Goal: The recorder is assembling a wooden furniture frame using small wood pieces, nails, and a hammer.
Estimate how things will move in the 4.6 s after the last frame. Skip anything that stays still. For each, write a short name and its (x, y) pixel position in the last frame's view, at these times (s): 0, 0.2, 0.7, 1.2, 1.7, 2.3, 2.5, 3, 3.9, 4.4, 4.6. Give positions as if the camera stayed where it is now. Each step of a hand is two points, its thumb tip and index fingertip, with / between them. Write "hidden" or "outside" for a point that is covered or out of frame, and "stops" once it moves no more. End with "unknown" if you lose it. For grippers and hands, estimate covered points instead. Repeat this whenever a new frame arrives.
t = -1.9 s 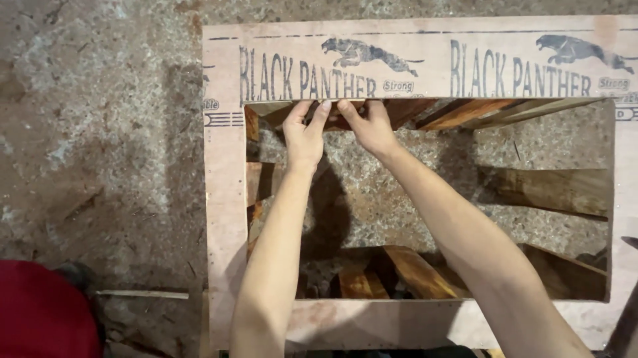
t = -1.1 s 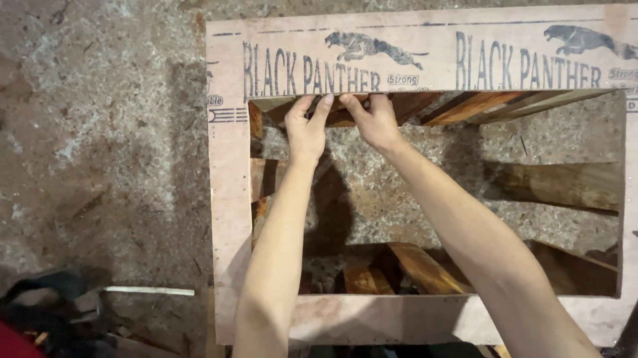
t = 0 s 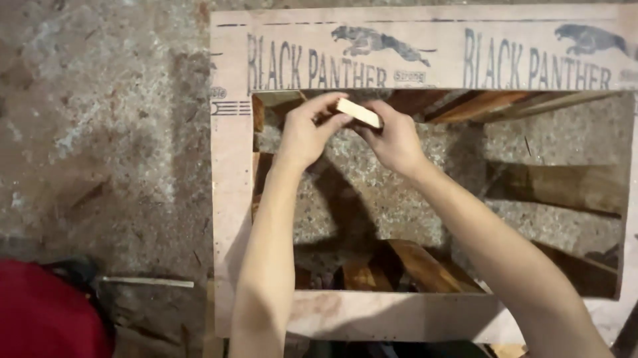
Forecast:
short brown wooden slat: (357, 116) (353, 109) (352, 112) (347, 114) (346, 112) (344, 111) (350, 114) (345, 114) (344, 112) (347, 107) (348, 109)
bunch of small nails: hidden hidden hidden hidden hidden hidden hidden (310, 178) (303, 210) (312, 165) (317, 144)
left hand: (347, 129)/(343, 103) (343, 115)/(338, 98) (338, 111)/(332, 100) (335, 104)/(332, 98) (328, 103)/(320, 97) (322, 101)/(326, 111) (333, 101)/(327, 97) (296, 159)/(305, 145) (288, 191)/(291, 198) (339, 64)/(346, 58) (340, 71)/(345, 63)
right hand: (362, 136)/(360, 117) (353, 120)/(357, 104) (352, 117)/(359, 101) (351, 106)/(358, 94) (347, 126)/(378, 97) (353, 131)/(377, 94) (351, 122)/(369, 99) (354, 111)/(353, 100) (353, 112)/(359, 104) (355, 103)/(358, 100) (353, 103)/(360, 95)

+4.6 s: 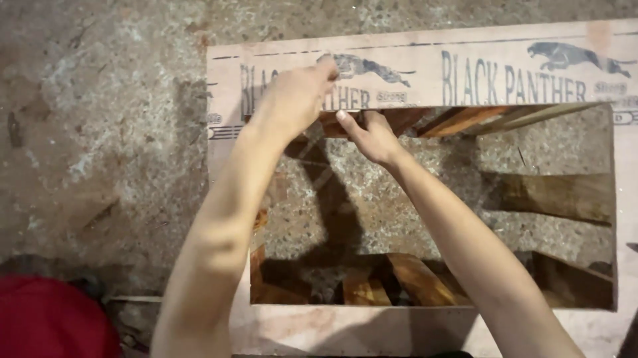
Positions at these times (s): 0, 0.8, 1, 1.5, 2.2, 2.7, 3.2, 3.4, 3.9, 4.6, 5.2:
short brown wooden slat: (338, 124) (330, 112) (330, 112) (330, 112) (330, 112) (330, 112) (330, 112) (330, 112) (330, 129) (344, 140) (337, 116)
hammer with wooden handle: (628, 247) (628, 247) (628, 247) (593, 241) (392, 115) (385, 123) (464, 81) stops
bunch of small nails: (305, 155) (317, 89) (316, 91) (321, 89) (319, 92) (316, 90) (305, 69) (300, 56) (281, 54) hidden hidden
left hand: (323, 89)/(328, 82) (336, 99)/(334, 91) (333, 97)/(332, 88) (335, 95)/(335, 83) (335, 95)/(334, 84) (332, 96)/(333, 83) (331, 70)/(326, 60) (316, 48)/(317, 46) (294, 43)/(305, 52) (341, 148)/(331, 130) (327, 112)/(328, 105)
right hand: (338, 117)/(346, 110) (357, 148)/(380, 114) (528, 218)/(539, 179) (581, 255)/(583, 250) (392, 155)/(390, 161) (397, 145)/(393, 151) (409, 142)/(417, 114) (335, 155)/(332, 134) (327, 143)/(341, 109) (364, 146)/(353, 131) (346, 120)/(348, 108)

